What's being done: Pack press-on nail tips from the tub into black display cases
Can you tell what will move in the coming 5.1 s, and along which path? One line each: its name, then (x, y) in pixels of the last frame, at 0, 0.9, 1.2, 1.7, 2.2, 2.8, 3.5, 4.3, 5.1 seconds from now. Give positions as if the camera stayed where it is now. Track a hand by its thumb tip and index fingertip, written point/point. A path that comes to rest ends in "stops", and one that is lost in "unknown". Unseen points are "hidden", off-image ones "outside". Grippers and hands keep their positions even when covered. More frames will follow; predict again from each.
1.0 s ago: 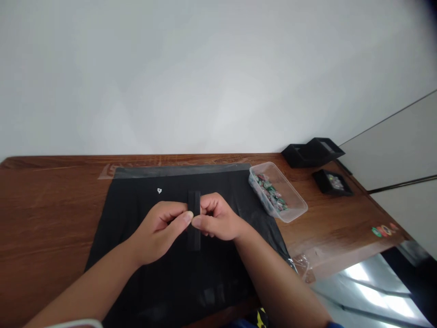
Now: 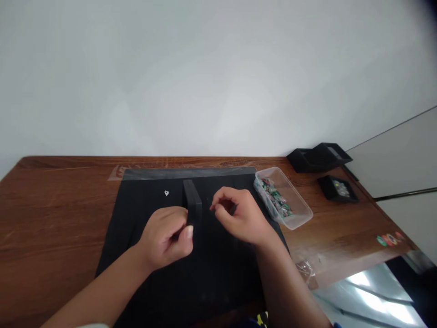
black hinged display case: (193, 206) (212, 206) (202, 204) (187, 195) (193, 200) (189, 203) (189, 206) (188, 207) (201, 203)
left hand: (189, 220)/(175, 238) (192, 215)/(193, 194) (199, 207)/(200, 186) (194, 206)/(187, 172) (196, 216)/(193, 181) (187, 219)/(195, 184) (184, 218)/(196, 186) (182, 220)/(196, 185) (193, 216)/(197, 189)
right hand: (215, 211)/(215, 214) (209, 208)/(223, 217) (205, 214)/(213, 226) (184, 229)/(194, 224) (188, 230)/(207, 233) (183, 232)/(201, 236) (188, 231)/(203, 235) (185, 236)/(198, 238) (199, 220)/(211, 230)

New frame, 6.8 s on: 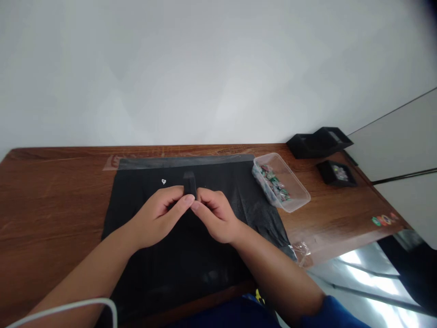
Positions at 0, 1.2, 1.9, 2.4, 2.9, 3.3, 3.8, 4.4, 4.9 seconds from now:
black hinged display case: (190, 190) (200, 198) (191, 195) (191, 192) (189, 191) (192, 193) (191, 193) (190, 193) (191, 197)
left hand: (192, 196)/(190, 214) (205, 225)/(195, 168) (190, 226)/(186, 170) (191, 213)/(190, 169) (190, 208)/(186, 166) (192, 209)/(188, 169) (189, 210)/(190, 169) (183, 200)/(191, 173) (189, 215)/(191, 172)
right hand: (189, 207)/(207, 216) (220, 192)/(211, 198) (218, 193)/(206, 166) (215, 186)/(208, 173) (213, 184)/(208, 183) (216, 187)/(205, 179) (214, 189)/(202, 177) (210, 192)/(200, 178) (213, 195)/(202, 181)

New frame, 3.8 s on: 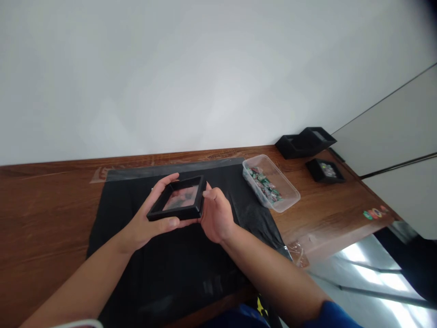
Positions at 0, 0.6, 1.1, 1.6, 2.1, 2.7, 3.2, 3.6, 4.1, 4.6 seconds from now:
black hinged display case: (178, 200) (177, 200) (177, 203) (165, 200) (164, 199) (182, 185) (173, 191) (160, 197) (161, 194) (159, 192)
left hand: (175, 217)/(177, 175) (168, 207)/(178, 179) (174, 221)/(178, 179) (152, 201)/(165, 181) (147, 201)/(167, 173) (160, 181)/(169, 171) (170, 188)/(170, 180) (153, 173)/(157, 186) (154, 175)/(156, 182) (151, 175)/(157, 181)
right hand: (200, 194)/(190, 183) (197, 197)/(188, 184) (198, 199)/(189, 187) (188, 209)/(185, 191) (185, 211)/(187, 199) (181, 201)/(192, 201) (174, 208)/(179, 200) (163, 227)/(167, 215) (169, 222)/(169, 214) (175, 216)/(172, 204)

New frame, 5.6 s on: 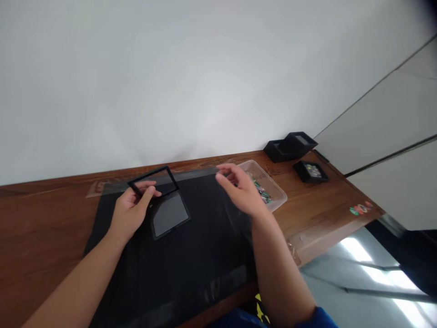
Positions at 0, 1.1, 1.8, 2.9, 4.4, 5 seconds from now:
black hinged display case: (163, 202) (168, 215) (172, 214) (172, 215) (174, 216) (178, 220)
mauve press-on nail tip: hidden hidden hidden hidden (195, 194) (177, 219)
left hand: (152, 187)/(151, 185) (166, 206)/(162, 184) (168, 201)/(164, 190) (167, 198)/(166, 191) (167, 198)/(165, 197) (170, 201)/(163, 205)
right hand: (209, 179)/(208, 172) (237, 175)/(236, 182) (243, 170)/(243, 162) (239, 185)/(238, 179) (201, 191)/(203, 180) (177, 214)/(176, 207)

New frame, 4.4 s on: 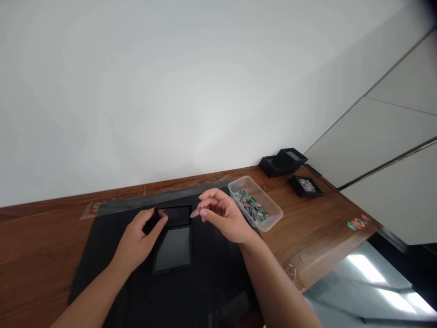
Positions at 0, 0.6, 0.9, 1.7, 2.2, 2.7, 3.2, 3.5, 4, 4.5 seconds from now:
mauve press-on nail tip: (195, 213) (176, 240) (177, 241) (172, 241) (171, 239) stops
left hand: (166, 217)/(165, 216) (169, 220)/(162, 225) (171, 220)/(164, 225) (169, 222)/(164, 224) (168, 223)/(165, 221) (167, 222)/(165, 219) (168, 222)/(165, 218) (173, 230)/(159, 230) (171, 226)/(164, 223) (171, 226)/(166, 219)
right hand: (201, 211)/(203, 199) (176, 235)/(176, 226) (178, 239)/(173, 234) (170, 252)/(171, 234) (171, 243)/(169, 232) (169, 243)/(167, 230) (173, 234)/(174, 223) (247, 187)/(243, 185) (242, 208)/(244, 209) (250, 199)/(248, 202)

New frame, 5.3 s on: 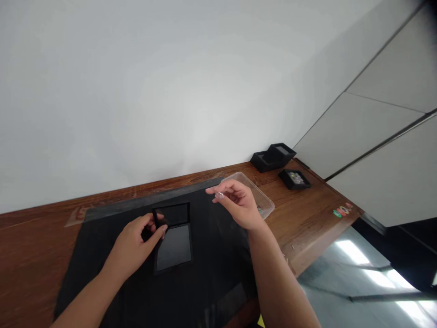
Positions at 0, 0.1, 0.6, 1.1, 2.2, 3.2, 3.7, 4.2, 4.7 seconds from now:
glittery pink press-on nail tip: (220, 195) (219, 197) (189, 220) (181, 223) (175, 233) (173, 235) stops
right hand: (217, 193)/(217, 192) (215, 199)/(216, 194) (186, 229)/(180, 220) (180, 230)/(178, 223) (173, 243)/(176, 230) (173, 241)/(164, 235) (174, 242)/(172, 232) (168, 239)/(172, 231) (174, 241)/(171, 230)

